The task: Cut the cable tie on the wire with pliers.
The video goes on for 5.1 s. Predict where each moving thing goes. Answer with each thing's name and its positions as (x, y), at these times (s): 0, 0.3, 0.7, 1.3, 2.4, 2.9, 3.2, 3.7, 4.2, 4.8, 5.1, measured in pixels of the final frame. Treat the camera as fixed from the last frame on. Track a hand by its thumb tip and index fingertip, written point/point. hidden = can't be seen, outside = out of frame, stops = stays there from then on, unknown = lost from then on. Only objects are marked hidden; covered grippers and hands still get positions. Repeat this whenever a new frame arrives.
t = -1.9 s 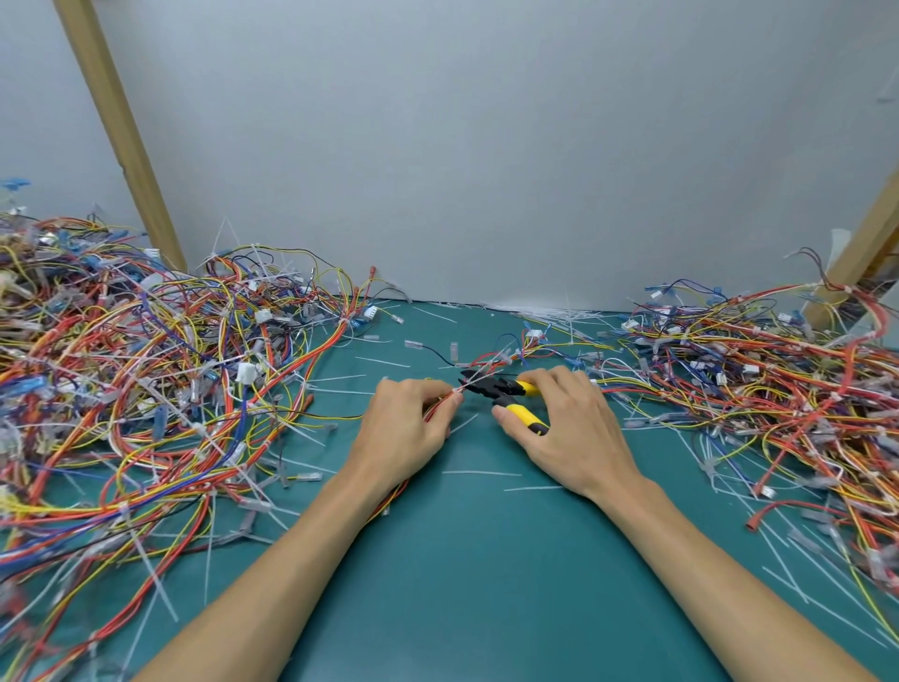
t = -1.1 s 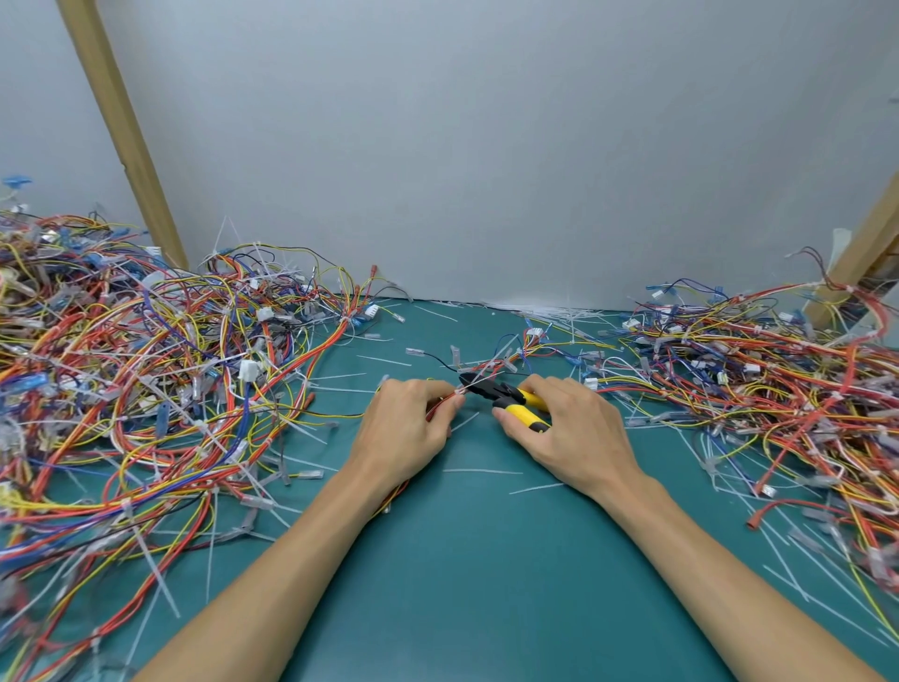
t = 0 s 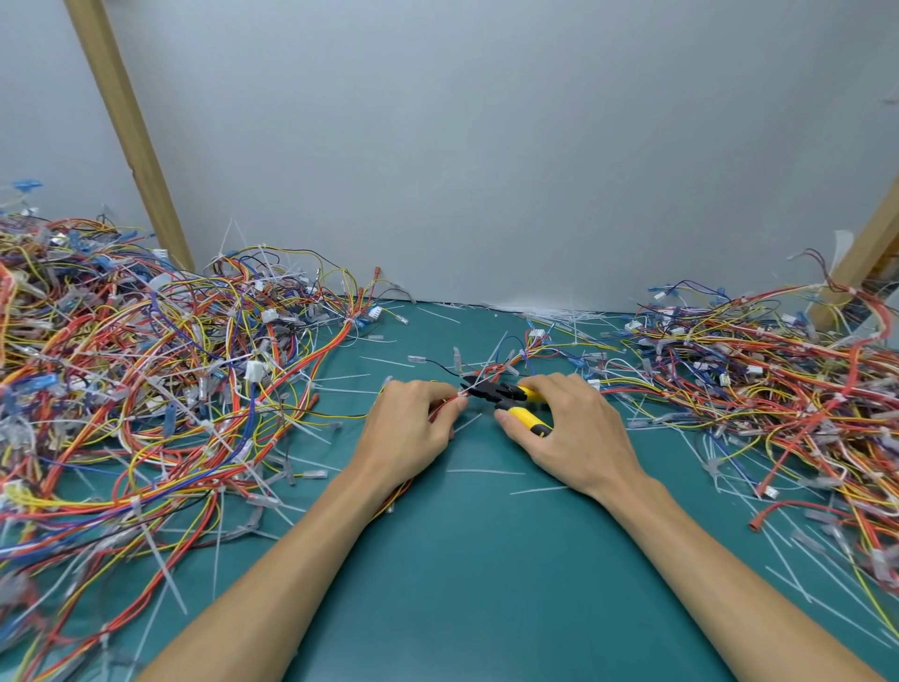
red and yellow wire harness: (421, 450) (421, 451) (422, 450) (421, 451) (422, 451) (422, 451) (420, 456) (444, 466) stops
left hand: (461, 391)/(447, 421) (462, 391)/(445, 423) (462, 391)/(447, 423) (461, 391)/(450, 420) (462, 393)/(443, 421) (462, 394)/(446, 420) (465, 387)/(469, 413) (477, 387)/(494, 390) (469, 404)/(471, 405) stops
right hand: (501, 414)/(519, 390) (501, 414)/(520, 395) (501, 415)/(528, 413) (500, 416)/(527, 410) (500, 415)/(519, 389) (500, 416)/(527, 413) (501, 412)/(529, 407) (508, 402)/(527, 392) (502, 411)/(519, 392) (501, 414)/(521, 392) (501, 411)/(523, 399)

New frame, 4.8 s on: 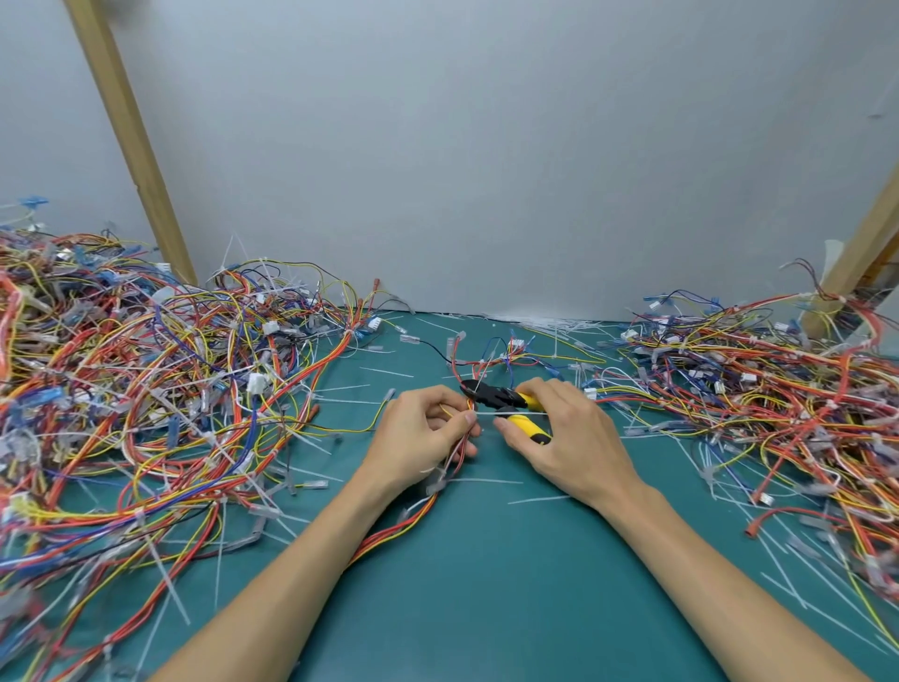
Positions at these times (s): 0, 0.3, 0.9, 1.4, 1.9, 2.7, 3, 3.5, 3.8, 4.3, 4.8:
yellow and black cutting pliers: (515, 406) (515, 408) (516, 404) (517, 403) (515, 410) (512, 408) (516, 410) (514, 411) (516, 410) (524, 402) (554, 385)
left hand: (469, 415)/(471, 418) (470, 413)/(471, 416) (469, 407)/(477, 408) (477, 402)/(482, 384) (483, 416)/(479, 413) (475, 412)/(476, 410) (474, 411)/(474, 406) (475, 410)/(473, 405) (476, 408)/(474, 403) (475, 404)/(475, 403) (469, 404)/(460, 384)
right hand: (498, 423)/(518, 402) (498, 420)/(520, 408) (502, 414)/(522, 398) (501, 418)/(523, 403) (498, 424)/(520, 408) (497, 423)/(514, 409) (497, 423)/(515, 415) (497, 424)/(517, 416) (499, 422)/(518, 415) (506, 410)/(525, 408) (542, 402)/(565, 366)

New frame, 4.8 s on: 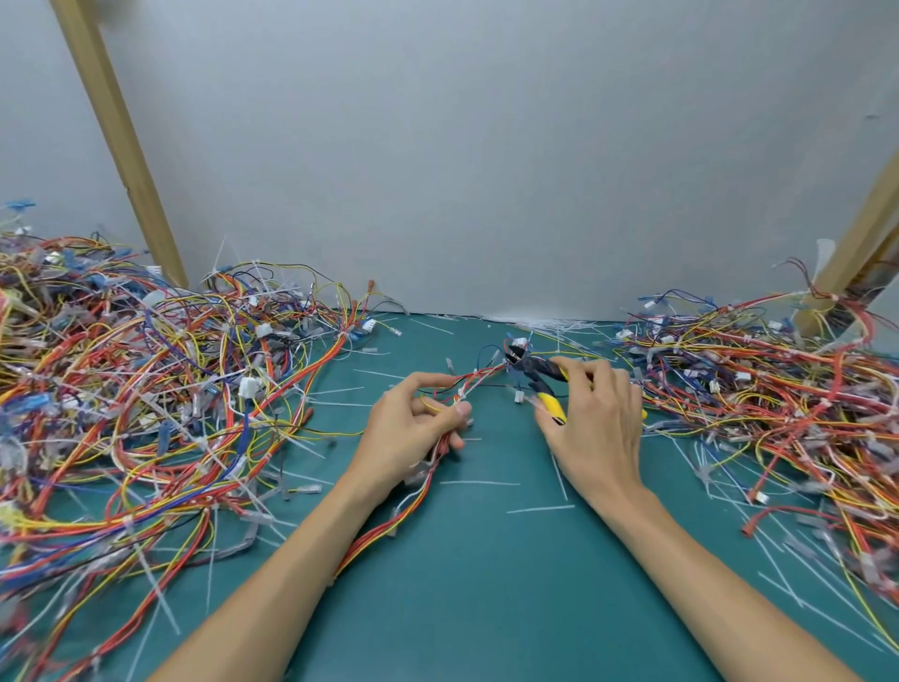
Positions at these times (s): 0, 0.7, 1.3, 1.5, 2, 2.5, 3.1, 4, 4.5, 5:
yellow and black cutting pliers: (549, 385) (609, 373) (606, 377) (600, 379) (586, 377) (565, 367) (527, 390) (517, 402) stops
red and yellow wire harness: (428, 475) (412, 472) (477, 498) (498, 492) (513, 449) (475, 447) (463, 468) (465, 475) stops
left hand: (464, 406)/(455, 385) (404, 426)/(406, 435) (479, 464)/(480, 479) (520, 460)/(526, 466) (503, 394)/(497, 382) (463, 385)/(463, 381) (452, 389)/(461, 391) (462, 404)/(469, 411) (463, 406)/(475, 412) (468, 405)/(477, 413)
right hand: (537, 403)/(560, 367) (607, 351)/(598, 339) (622, 346)/(575, 392) (613, 348)/(571, 394) (587, 353)/(557, 391) (546, 410)/(565, 395) (529, 428)/(538, 389) (520, 439)/(522, 391) (518, 438)/(519, 396) (522, 422)/(527, 411)

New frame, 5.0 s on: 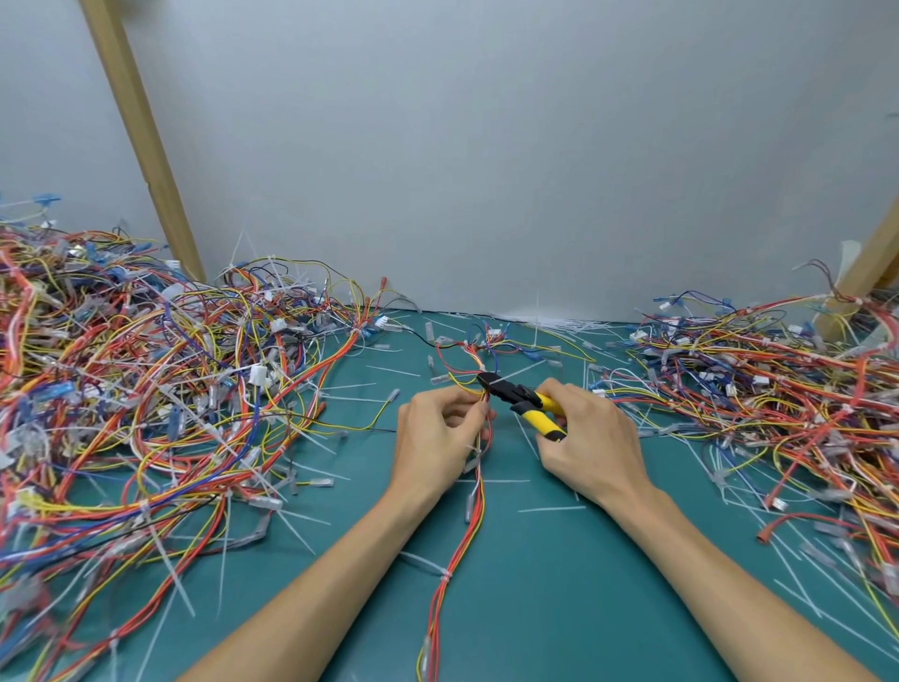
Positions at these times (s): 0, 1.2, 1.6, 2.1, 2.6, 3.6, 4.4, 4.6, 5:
right hand: (534, 422)/(539, 410) (533, 427)/(538, 414) (529, 428)/(533, 402) (530, 432)/(524, 393) (530, 433)/(530, 404) (539, 434)/(535, 406) (531, 433)/(529, 393) stops

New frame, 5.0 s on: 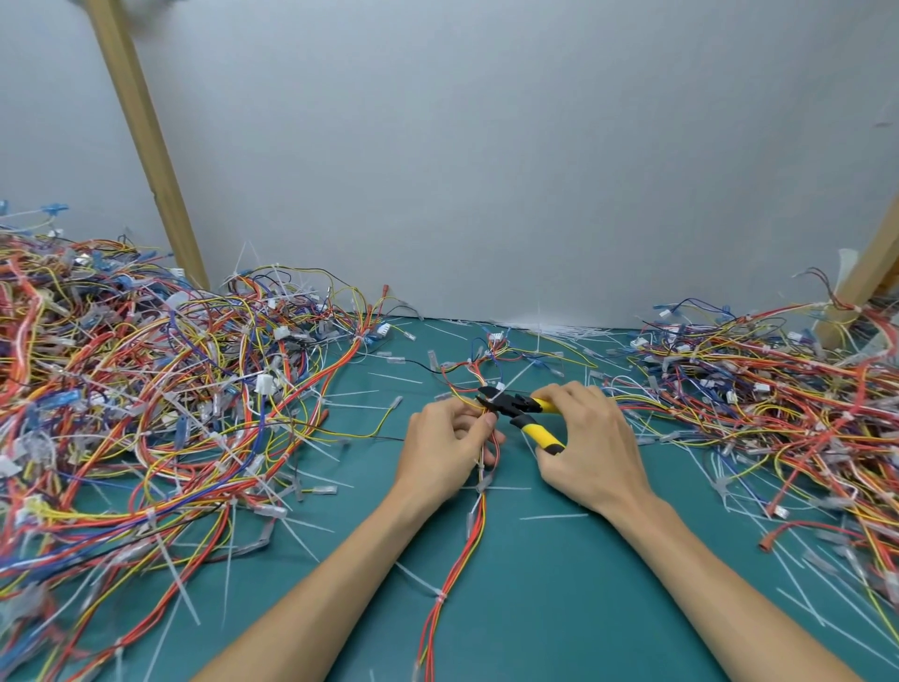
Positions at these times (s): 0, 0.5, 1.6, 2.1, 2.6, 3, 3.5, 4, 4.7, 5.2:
yellow and black cutting pliers: (530, 415) (531, 420) (530, 420) (532, 421) (532, 428) (559, 406) (542, 415) (531, 421) (523, 426) (525, 426)
red and yellow wire harness: (482, 488) (482, 487) (482, 491) (482, 499) (473, 499) stops
left hand: (490, 415)/(490, 431) (489, 415)/(490, 432) (489, 422)/(491, 437) (492, 421)/(496, 435) (488, 422)/(491, 439) (465, 427)/(473, 439) (462, 410)/(468, 428) (468, 406)/(470, 426) (473, 411)/(477, 435) (475, 411)/(479, 437)
right hand: (535, 441)/(533, 406) (541, 441)/(538, 425) (542, 447)/(540, 428) (554, 455)/(552, 436) (553, 458)/(554, 439) (573, 443)/(577, 426) (563, 451)/(563, 423) (543, 449)/(545, 422) (547, 457)/(551, 437) (551, 463)/(554, 442)

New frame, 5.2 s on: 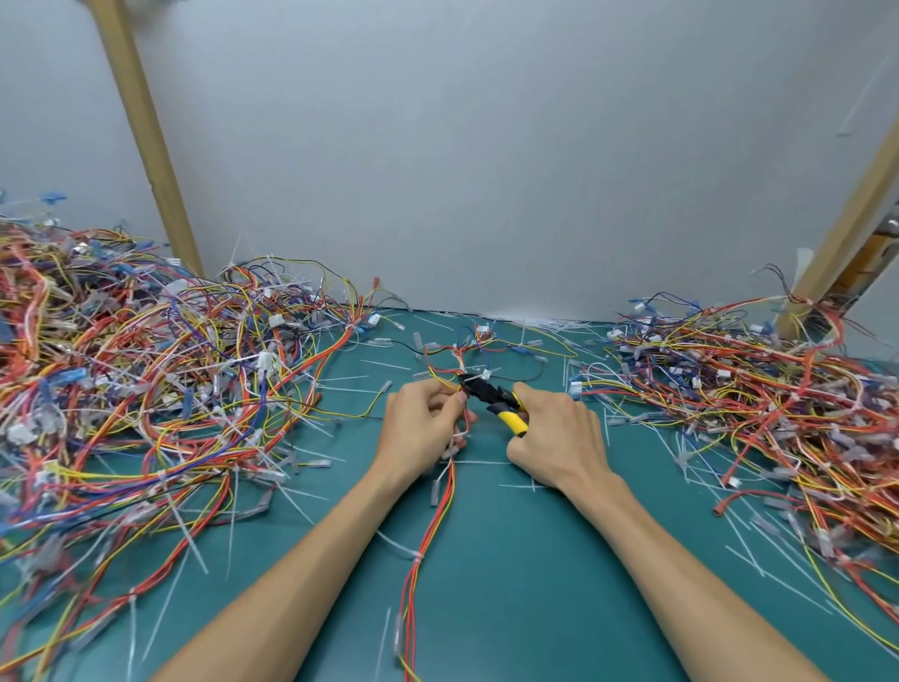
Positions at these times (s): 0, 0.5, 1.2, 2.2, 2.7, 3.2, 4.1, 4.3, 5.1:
right hand: (529, 440)/(532, 420) (526, 436)/(524, 414) (529, 439)/(527, 418) (523, 431)/(519, 389) (524, 432)/(517, 397) (526, 432)/(523, 404) (524, 434)/(522, 404) (524, 433)/(520, 402) (526, 434)/(531, 419)

